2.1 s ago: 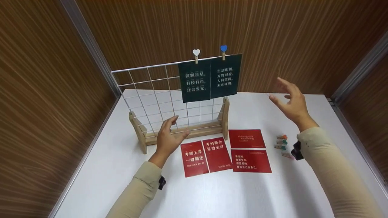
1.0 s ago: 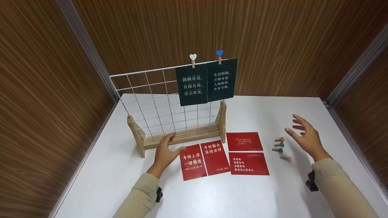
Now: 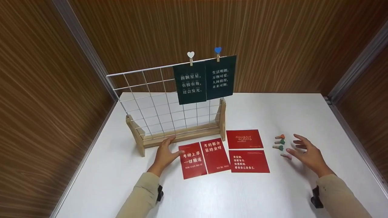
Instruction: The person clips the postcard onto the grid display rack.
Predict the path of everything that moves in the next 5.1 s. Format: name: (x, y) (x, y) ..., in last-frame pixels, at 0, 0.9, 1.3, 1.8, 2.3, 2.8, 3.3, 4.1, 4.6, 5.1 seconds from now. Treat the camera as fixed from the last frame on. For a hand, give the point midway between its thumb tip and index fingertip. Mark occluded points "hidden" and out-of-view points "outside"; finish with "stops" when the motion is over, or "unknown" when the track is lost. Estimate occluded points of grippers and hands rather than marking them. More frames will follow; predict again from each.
red postcard reading "YOU CAN DO IT": (193, 160) (193, 160) (193, 160) (193, 160) (193, 160) (192, 160) (192, 160) (186, 155) (181, 145) (177, 136)
pink heart clothespin: (286, 156) (286, 156) (286, 156) (286, 156) (288, 154) (288, 154) (287, 153) (282, 137) (279, 121) (273, 105)
left hand: (183, 142) (187, 147) (186, 148) (186, 148) (187, 147) (186, 148) (185, 148) (180, 141) (175, 131) (171, 121)
right hand: (294, 141) (292, 153) (290, 155) (290, 156) (291, 154) (291, 154) (291, 148) (287, 134) (283, 118) (277, 101)

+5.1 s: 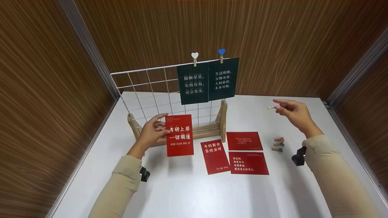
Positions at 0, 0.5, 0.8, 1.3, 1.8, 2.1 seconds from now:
red postcard reading "YOU CAN DO IT": (179, 136) (176, 127) (176, 124) (175, 119) (174, 111) (174, 108)
pink heart clothespin: (274, 107) (265, 93) (258, 86) (248, 77) (236, 72) (225, 68)
left hand: (172, 121) (168, 112) (167, 109) (167, 103) (165, 97) (165, 93)
right hand: (278, 104) (269, 91) (262, 83) (252, 74) (240, 68) (230, 63)

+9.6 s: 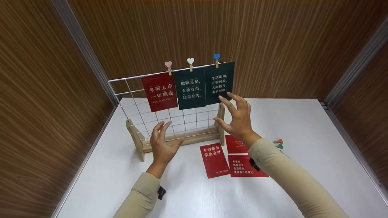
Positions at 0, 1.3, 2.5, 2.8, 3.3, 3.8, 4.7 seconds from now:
left hand: (180, 129) (207, 142) (211, 148) stops
right hand: (221, 107) (257, 127) (283, 145) (283, 149) (282, 151) (281, 153) (279, 153)

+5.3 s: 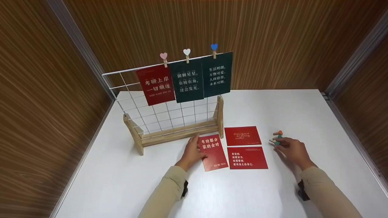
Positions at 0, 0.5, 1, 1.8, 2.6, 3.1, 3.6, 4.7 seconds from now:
red postcard reading "TO BE NO.1": (213, 153) (211, 152) (209, 152) (197, 151) (182, 148) (171, 146) (163, 144) (145, 132)
teal heart clothespin: (275, 143) (270, 142) (263, 140) (241, 139) (215, 137) (205, 135) (194, 134) (164, 123)
left hand: (207, 142) (205, 142) (203, 142) (190, 140) (175, 137) (164, 136) (155, 134) (136, 123)
right hand: (278, 143) (274, 141) (267, 138) (244, 137) (219, 134) (209, 133) (198, 132) (167, 121)

